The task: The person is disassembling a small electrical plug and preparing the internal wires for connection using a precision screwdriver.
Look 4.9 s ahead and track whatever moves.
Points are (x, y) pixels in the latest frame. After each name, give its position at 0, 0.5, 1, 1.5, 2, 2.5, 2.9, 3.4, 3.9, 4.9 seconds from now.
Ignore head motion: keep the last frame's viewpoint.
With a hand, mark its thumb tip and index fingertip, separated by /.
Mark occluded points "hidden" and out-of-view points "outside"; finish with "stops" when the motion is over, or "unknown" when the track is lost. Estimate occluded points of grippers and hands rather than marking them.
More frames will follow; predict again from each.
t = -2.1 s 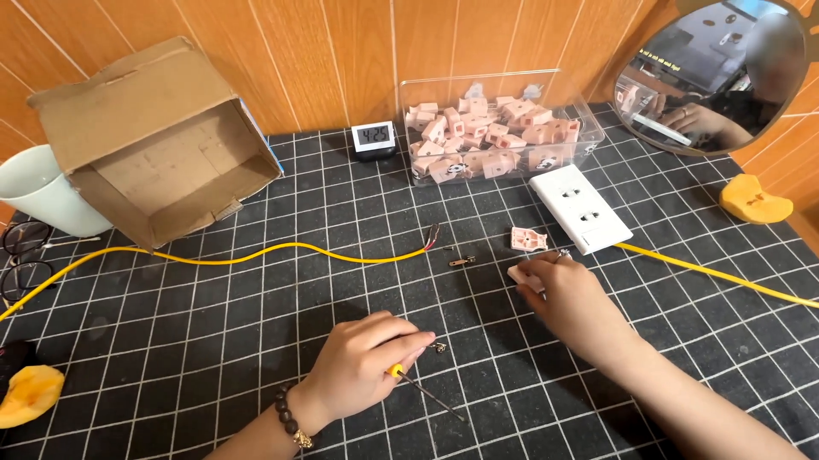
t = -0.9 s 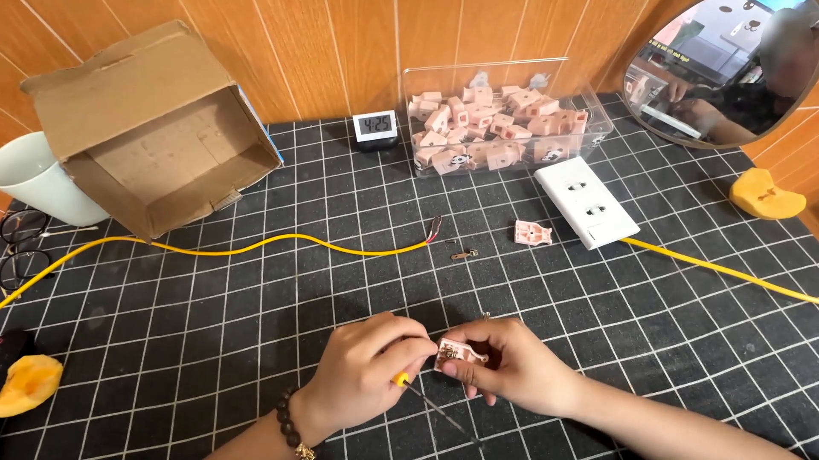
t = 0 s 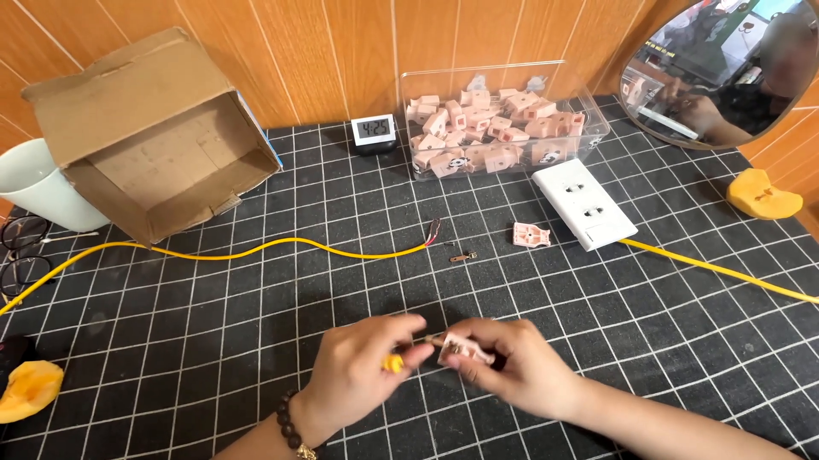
yellow-handled screwdriver: (394, 364) (398, 289) (400, 299) (411, 324) (412, 322) (412, 329) (414, 326) (420, 326) (389, 291) (387, 309)
pink plug base half: (465, 350) (497, 278) (503, 276) (497, 286) (494, 288) (489, 293) (487, 294) (489, 293) (505, 256) (471, 327)
metal plug prong: (440, 342) (482, 264) (487, 261) (481, 271) (476, 272) (472, 277) (469, 279) (469, 278) (504, 237) (476, 308)
metal plug prong: (463, 257) (463, 257) (463, 257) (463, 257) (463, 257) (463, 257) (463, 257) (463, 257) (463, 259) (425, 321)
left hand: (428, 347)/(417, 324) (378, 318)/(400, 291) (390, 317)/(389, 297) (409, 336)/(402, 327) (407, 338)/(412, 327) (417, 346)/(409, 309) (407, 339)/(411, 319) (414, 339)/(418, 317) (381, 294)/(391, 285) (408, 319)/(419, 304)
right hand: (447, 360)/(439, 352) (484, 280)/(484, 275) (485, 278)/(491, 277) (482, 287)/(485, 283) (481, 292)/(487, 281) (477, 296)/(483, 290) (476, 298)/(481, 292) (476, 298)/(481, 289) (505, 246)/(508, 268) (473, 329)/(461, 338)

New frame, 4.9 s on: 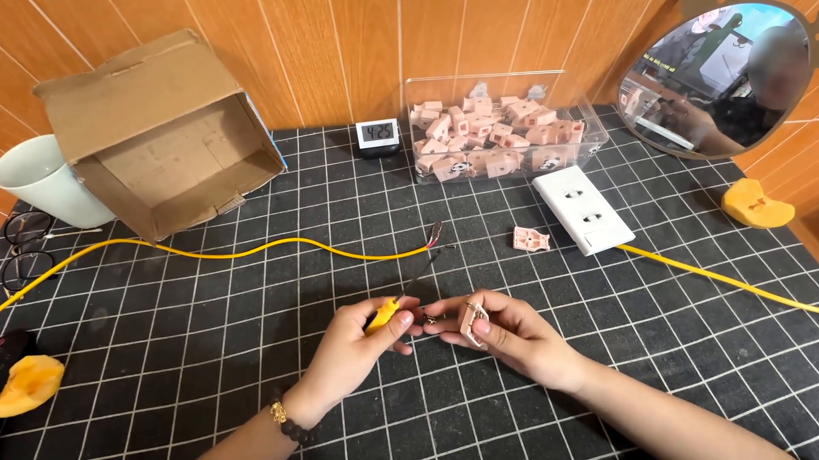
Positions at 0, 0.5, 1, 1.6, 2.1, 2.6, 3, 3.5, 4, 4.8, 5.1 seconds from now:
yellow-handled screwdriver: (389, 308) (387, 312) (416, 355) (426, 376) (404, 300) (409, 315) (412, 315) (411, 317) (420, 314) (383, 293) (368, 280)
pink plug base half: (473, 325) (472, 308) (452, 344) (458, 365) (487, 283) (487, 285) (485, 290) (485, 289) (486, 288) (527, 236) (501, 262)
pink plug cover half: (531, 239) (531, 239) (531, 239) (531, 239) (531, 239) (531, 239) (531, 239) (531, 239) (531, 239) (519, 241) (516, 248)
metal plug prong: (479, 307) (469, 290) (438, 325) (443, 343) (489, 261) (488, 265) (479, 272) (479, 272) (482, 269) (521, 224) (511, 237)
metal plug prong: (427, 319) (423, 320) (430, 339) (438, 353) (476, 264) (475, 266) (470, 272) (471, 273) (473, 271) (514, 228) (505, 241)
left hand: (410, 318)/(421, 303) (406, 322)/(411, 318) (415, 343)/(430, 336) (403, 351)/(437, 350) (401, 319)/(399, 290) (398, 321)/(406, 308) (408, 332)/(415, 313) (410, 335)/(410, 316) (410, 334)/(417, 312) (379, 303)/(382, 292) (367, 294)/(370, 270)
right hand: (475, 326)/(463, 336) (468, 308)/(452, 316) (455, 334)/(434, 342) (448, 365)/(442, 378) (481, 281)/(469, 287) (480, 284)/(472, 294) (480, 293)/(471, 287) (479, 292)/(473, 298) (482, 292)/(473, 290) (531, 244)/(542, 255) (506, 276)/(507, 277)

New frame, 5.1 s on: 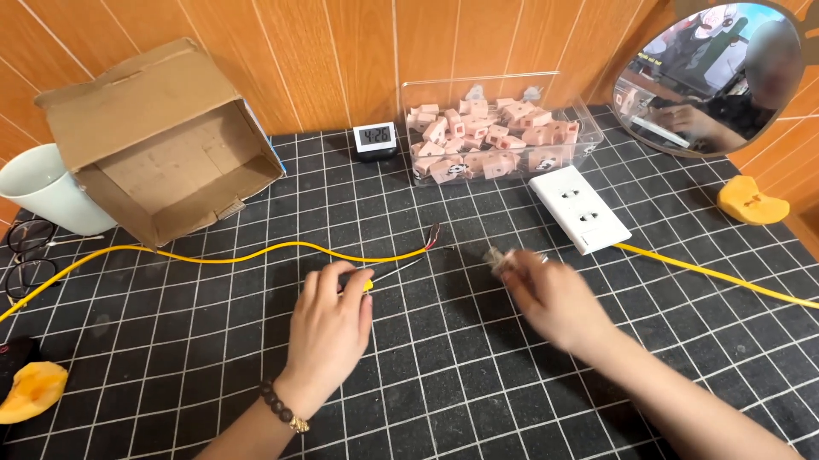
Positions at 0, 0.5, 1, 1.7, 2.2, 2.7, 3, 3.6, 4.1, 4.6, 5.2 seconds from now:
yellow-handled screwdriver: (369, 284) (376, 290) (373, 284) (379, 280) (343, 287) (376, 292) (403, 293) (346, 311) (388, 303) (350, 327) (393, 278)
pink plug base half: (500, 263) (506, 271) (516, 267) (475, 347) (473, 344) (471, 346) (471, 345) (468, 344) (469, 344) (468, 344) (475, 322)
pink plug cover half: (515, 250) (510, 263) (504, 277) (436, 377) stops
metal plug prong: (511, 238) (495, 260) (503, 257) (458, 329) (456, 327) (456, 327) (455, 327) (454, 328) (454, 328) (453, 328) (461, 302)
metal plug prong: (504, 243) (488, 266) (498, 263) (452, 339) (450, 337) (448, 337) (448, 336) (447, 337) (448, 336) (447, 336) (453, 309)
left hand: (367, 298)/(371, 274) (394, 314)/(398, 297) (397, 318)/(401, 310) (362, 297)/(370, 271) (347, 283)/(342, 280) (381, 304)/(377, 286) (399, 320)/(409, 295) (354, 304)/(350, 307) (385, 320)/(386, 298) (352, 319)/(350, 318) (385, 313)/(399, 292)
right hand: (506, 278)/(507, 279) (503, 281)/(510, 293) (513, 273)/(509, 279) (469, 347)/(446, 354) (465, 345)/(446, 355) (462, 342)/(447, 355) (462, 343)/(446, 355) (461, 345)/(444, 357) (461, 345)/(445, 355) (461, 344)/(444, 357) (467, 320)/(453, 329)

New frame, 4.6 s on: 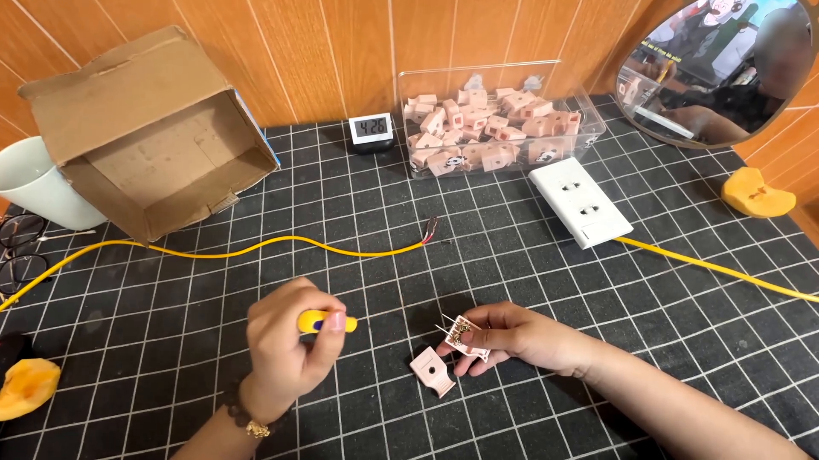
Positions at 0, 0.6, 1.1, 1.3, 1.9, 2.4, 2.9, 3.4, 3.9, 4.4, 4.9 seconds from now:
yellow-handled screwdriver: (340, 323) (387, 272) (375, 298) stops
pink plug base half: (466, 339) (472, 316) (485, 286) (485, 288) (468, 301) (454, 315) (446, 336) (446, 340) (448, 342) (458, 311) (460, 277)
pink plug cover half: (431, 372) (431, 372) (431, 372) (433, 367) (433, 362) (425, 336) (433, 341) (435, 341) (437, 344) (454, 307) (460, 272)
metal plug prong: (450, 322) (458, 296) (489, 263) (487, 264) (470, 278) (457, 289) (441, 306) (440, 308) (443, 310) (444, 285) (446, 266)
metal plug prong: (444, 331) (451, 303) (476, 265) (475, 266) (458, 281) (445, 290) (428, 306) (427, 307) (432, 307) (437, 288) (440, 272)
left hand: (346, 314)/(345, 313) (381, 307)/(396, 286) (396, 363)/(433, 339) (411, 372)/(424, 346) (441, 385)/(445, 343) (437, 360)/(424, 335) (445, 364)/(435, 339) (445, 362)/(438, 340) (443, 369)/(439, 341) (450, 371)/(444, 319) (379, 331)/(398, 298)
right hand: (458, 338)/(441, 352) (465, 314)/(450, 323) (484, 281)/(467, 287) (482, 284)/(468, 289) (479, 288)/(452, 299) (474, 303)/(442, 308) (456, 335)/(422, 325) (450, 352)/(419, 337) (449, 358)/(419, 339) (454, 324)/(437, 319) (459, 286)/(448, 262)

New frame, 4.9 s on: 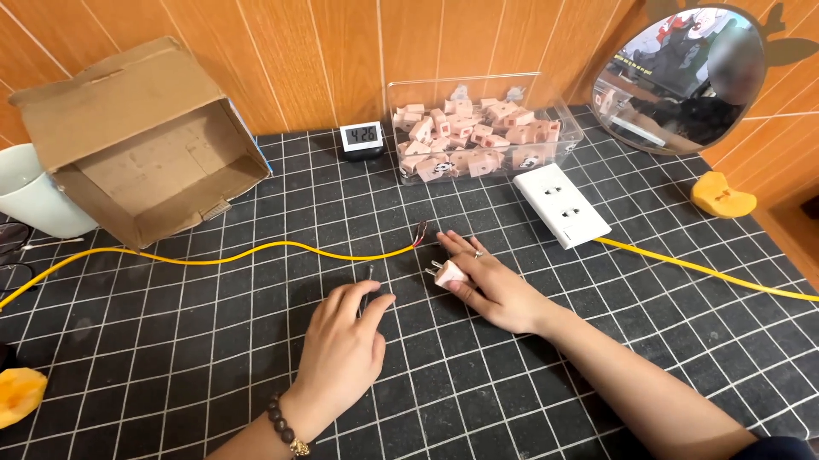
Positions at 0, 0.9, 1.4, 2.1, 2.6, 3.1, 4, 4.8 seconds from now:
yellow-handled screwdriver: (363, 302) (365, 287) (327, 291) (370, 289) (344, 309) (361, 316) (351, 318) (375, 290)
pink plug base half: (450, 276) (449, 300) (441, 310) (436, 371) (436, 383) (437, 384) (441, 395) (459, 279)
pink plug cover half: (450, 271) (449, 295) (442, 305) (438, 365) (437, 377) (438, 378) (442, 389) (459, 281)
metal plug prong: (436, 266) (431, 289) (425, 301) (417, 369) (415, 384) (415, 385) (418, 397) (465, 256)
metal plug prong: (431, 272) (427, 298) (420, 309) (414, 378) (414, 392) (414, 393) (417, 406) (453, 256)
left hand: (373, 331)/(390, 298) (366, 299)/(371, 286) (335, 280)/(334, 285) (373, 294)/(373, 286) (341, 301)/(342, 306) (368, 304)/(366, 312) (350, 310)/(355, 318) (413, 378)/(416, 358)
right hand: (450, 284)/(438, 262) (450, 308)/(425, 274) (444, 319)/(423, 306) (439, 378)/(424, 375) (438, 392)/(419, 376) (439, 393)/(420, 379) (443, 407)/(415, 386) (455, 294)/(443, 282)

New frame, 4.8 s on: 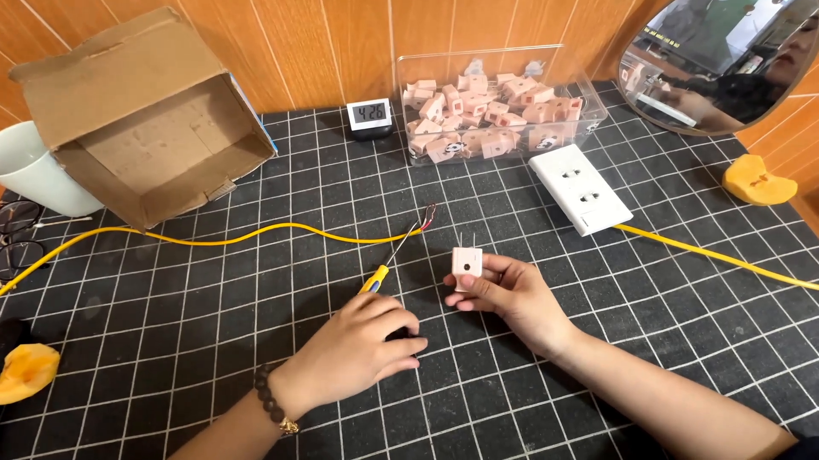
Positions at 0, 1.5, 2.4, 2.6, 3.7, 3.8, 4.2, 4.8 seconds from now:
yellow-handled screwdriver: (379, 275) (379, 275) (389, 302) (393, 309) (392, 292) stops
pink plug base half: (467, 266) (459, 278) (479, 249) (478, 251) (476, 257) stops
pink plug cover half: (467, 267) (459, 279) (477, 252) (476, 253) (468, 260) stops
metal plug prong: (473, 241) hidden (489, 225) (488, 227) (477, 238) stops
metal plug prong: (461, 241) hidden (475, 222) (473, 225) (468, 233) stops
small dark screw: hidden (459, 280) (477, 253) (474, 256) (464, 263) stops
left hand: (416, 365)/(421, 345) (375, 302)/(373, 263) (380, 314)/(388, 300) (386, 321)/(396, 302) (389, 310)/(399, 287) (388, 311)/(386, 276) (390, 306)/(390, 289) (390, 315)/(384, 282)
right hand: (462, 281)/(450, 268) (458, 300)/(440, 282) (476, 269)/(461, 249) (474, 272)/(459, 251) (465, 282)/(466, 256) stops

